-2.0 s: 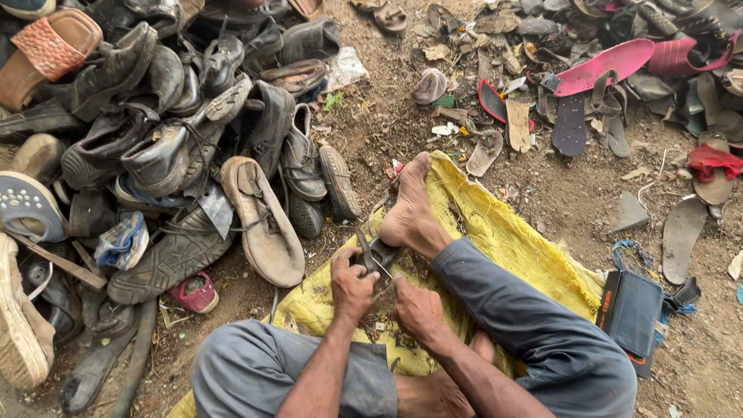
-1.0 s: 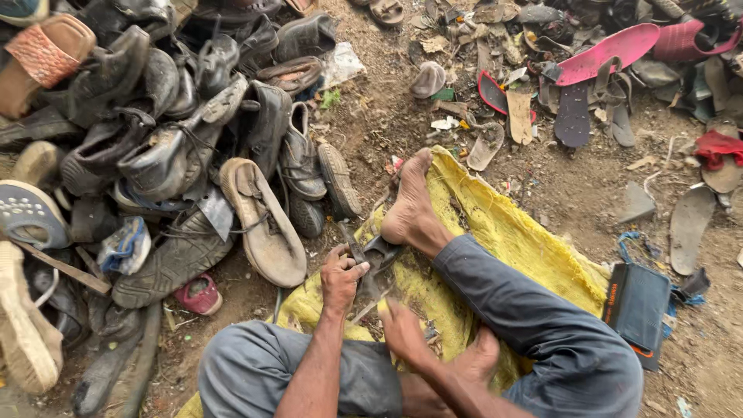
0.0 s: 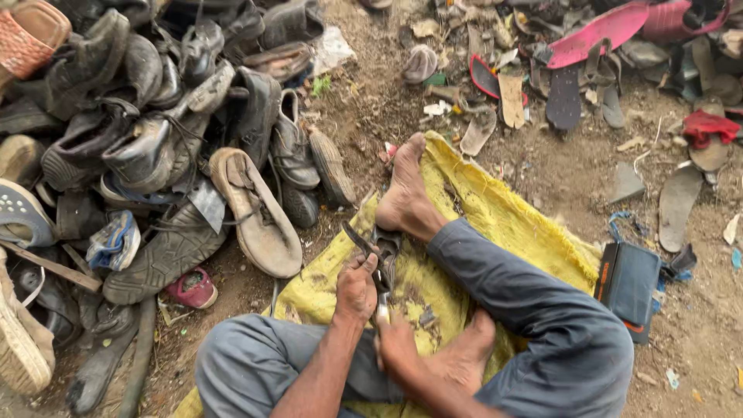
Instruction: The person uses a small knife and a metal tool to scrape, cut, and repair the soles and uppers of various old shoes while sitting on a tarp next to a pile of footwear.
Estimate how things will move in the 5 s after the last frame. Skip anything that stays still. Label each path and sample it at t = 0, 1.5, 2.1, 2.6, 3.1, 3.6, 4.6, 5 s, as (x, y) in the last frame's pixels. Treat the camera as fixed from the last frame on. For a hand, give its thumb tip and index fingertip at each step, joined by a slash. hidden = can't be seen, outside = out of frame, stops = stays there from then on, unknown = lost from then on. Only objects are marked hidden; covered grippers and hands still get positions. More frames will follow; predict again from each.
yellow-handled knife: (382, 307) (406, 288) (404, 284) (400, 265) (392, 279) (386, 302) (395, 309) (395, 309)
small black strapped shoe: (378, 255) (380, 236) (389, 242) (388, 245) (373, 256) (370, 259) (373, 245) (378, 250)
left hand: (374, 255)/(375, 248) (407, 250)/(404, 247) (397, 262)/(394, 258) (387, 257)/(385, 255) (381, 255)/(378, 250) (372, 252)/(371, 246) (389, 272)/(383, 272) (390, 270)/(393, 268)
right hand: (381, 317)/(376, 327) (405, 298)/(407, 299) (405, 285)/(401, 288) (396, 266)/(402, 274) (393, 283)/(402, 289) (389, 311)/(395, 322) (399, 318)/(409, 334) (391, 314)/(395, 333)

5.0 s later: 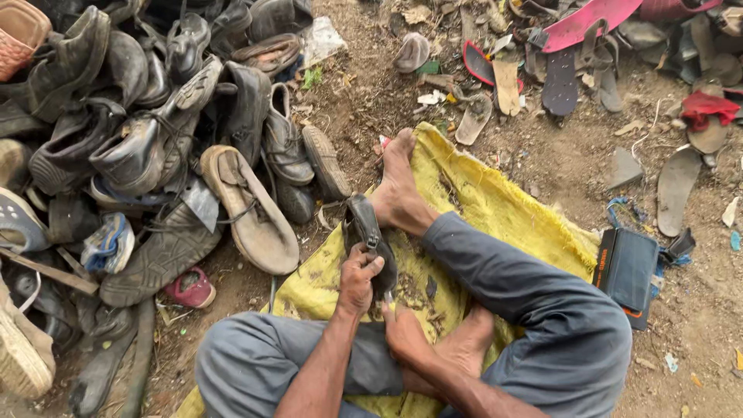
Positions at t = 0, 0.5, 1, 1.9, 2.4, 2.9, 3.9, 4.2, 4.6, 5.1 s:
yellow-handled knife: (389, 303) (379, 310) (390, 300) (414, 279) (400, 274) (390, 248) (421, 246) (321, 181) (362, 235) (404, 264)
small black strapped shoe: (369, 245) (365, 255) (358, 255) (362, 255) (363, 257) (368, 256) outside hidden hidden hidden
small black shoe with dusty sole: (325, 163) (325, 163) (325, 163) (325, 163) (325, 163) (325, 163) (325, 163) (303, 161) (317, 222) (330, 259)
left hand: (382, 264)/(385, 262) (370, 257)/(368, 260) (362, 272)/(354, 278) (371, 269)/(355, 264) (366, 267)/(358, 273) (365, 265)/(372, 266) (143, 365)/(154, 354) (85, 322)/(97, 304) (335, 242)/(322, 241) (344, 286)/(326, 274)
right hand: (384, 308)/(389, 326) (376, 319)/(376, 331) (371, 269)/(377, 270) (421, 291)/(422, 278) (399, 282)/(400, 286) (377, 269)/(379, 272) (414, 265)/(412, 263) (311, 203)/(332, 191) (354, 245)/(359, 252) (404, 277)/(397, 280)

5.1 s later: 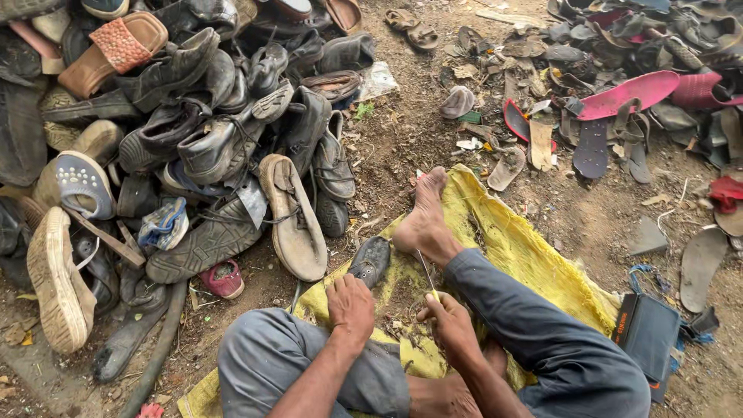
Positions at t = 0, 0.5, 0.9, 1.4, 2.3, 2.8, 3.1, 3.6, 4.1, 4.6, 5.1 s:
yellow-handled knife: (431, 284) (411, 286) (386, 277) (395, 300) (379, 309) (407, 321) (414, 333) (416, 335) (417, 316) (414, 313) (423, 326)
small black shoe with dusty sole: (368, 265) (374, 253) (373, 252) (379, 245) (386, 249) (410, 263) (415, 260) (420, 262) (421, 263) (425, 264) (435, 265)
left hand: (369, 298)/(354, 284) (366, 263)/(369, 267) (366, 274)/(367, 278) (370, 270)/(369, 269) (378, 274)/(375, 271) (414, 294)/(413, 289) (414, 289)/(415, 284) (416, 289)/(416, 285) (419, 291)/(421, 289) (407, 284)/(411, 283) (413, 301)/(420, 300)
right hand: (429, 296)/(421, 300) (416, 301)/(413, 302) (392, 288)/(400, 292) (401, 312)/(407, 319) (380, 323)/(378, 334) (405, 327)/(401, 337) (414, 345)/(418, 349) (412, 349)/(418, 356) (415, 325)/(416, 332) (409, 329)/(405, 341) (420, 338)/(420, 352)

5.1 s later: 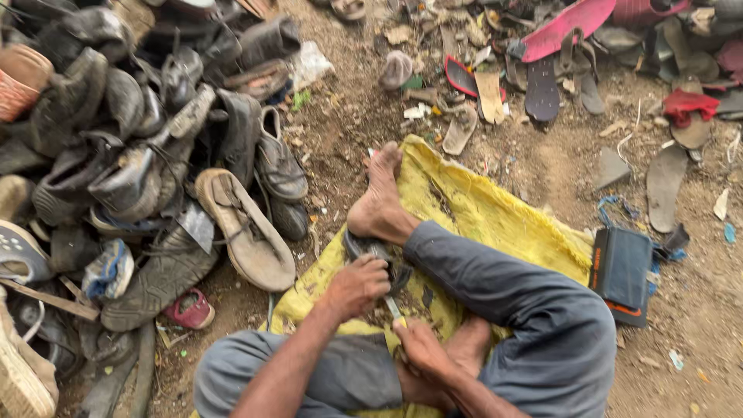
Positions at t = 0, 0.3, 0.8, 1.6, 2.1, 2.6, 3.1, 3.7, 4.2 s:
yellow-handled knife: (395, 312) (402, 299) (402, 303) (401, 308) (377, 267) (372, 280) (376, 304) (380, 323) (383, 319)
small black shoe with dusty sole: (378, 260) (382, 254) (382, 250) (386, 255) (356, 272) (351, 278) (351, 283) (349, 269) (353, 270)
left hand: (378, 292)/(384, 289) (404, 288)/(402, 278) (403, 275)/(402, 266) (390, 279)/(389, 280) (360, 250)/(353, 253) (350, 248)/(345, 254) (345, 243)/(342, 258) (373, 283)/(342, 256) (347, 246)/(334, 243)
right hand: (393, 326)/(397, 339) (403, 304)/(398, 318) (385, 290)/(385, 305) (398, 317)/(394, 333) (376, 274)/(387, 281) (372, 289)/(384, 301) (374, 311)/(391, 326) (381, 322)/(390, 331) (385, 324)/(394, 328)

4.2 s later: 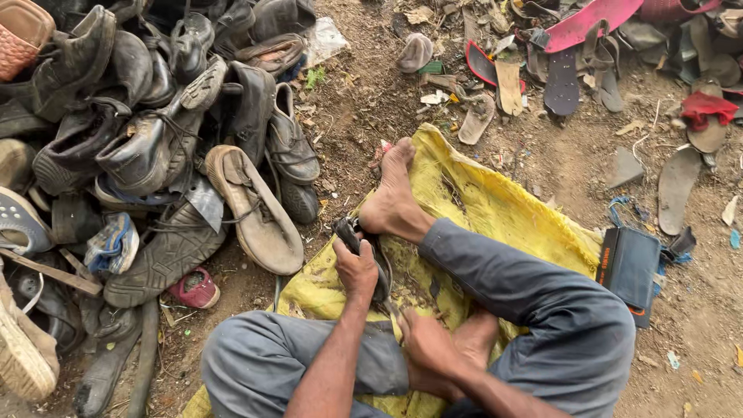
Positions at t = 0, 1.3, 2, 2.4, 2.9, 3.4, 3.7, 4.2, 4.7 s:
yellow-handled knife: (396, 313) (365, 314) hidden hidden (390, 272) (432, 237) (457, 216) (411, 241) (405, 256)
left hand: (364, 238)/(350, 234) (357, 243)/(339, 233) (347, 258)/(339, 264) (332, 267)/(320, 273) (326, 273)/(321, 277) (365, 263)/(354, 273) (354, 278)/(352, 285) outside (271, 232)/(262, 243)
right hand: (398, 318)/(407, 322) (378, 331)/(370, 313) (375, 278)/(365, 259) (365, 290)/(352, 271) (388, 299)/(390, 291) (379, 215)/(383, 205) (440, 247)/(442, 243) (408, 263)/(409, 246) (408, 274)/(409, 254)

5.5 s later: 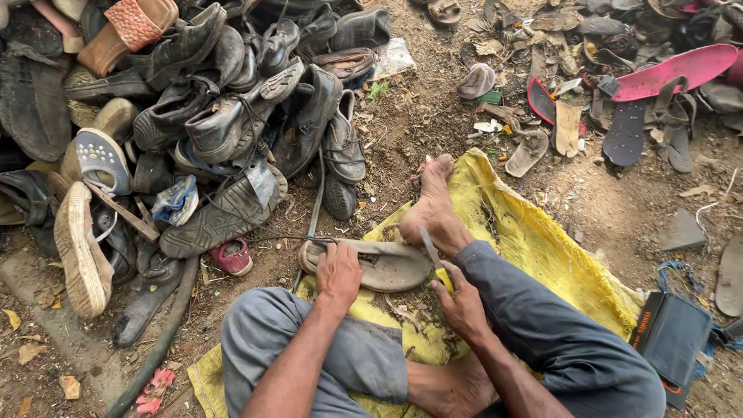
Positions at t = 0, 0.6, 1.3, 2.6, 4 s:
yellow-handled knife: (437, 262) (437, 272) (423, 237) (433, 241) (432, 256)
beige thong sandal: (366, 265) (368, 256) (384, 239) (382, 231) (387, 235)
left hand: (359, 270)/(351, 257) (361, 250)/(358, 253) (395, 245)/(386, 254) (393, 233)/(380, 225) (406, 231)/(399, 234)
right hand: (434, 282)/(441, 263) (441, 294)/(445, 281) (428, 251)/(434, 256) (436, 256)/(440, 259) (438, 267)/(444, 274)

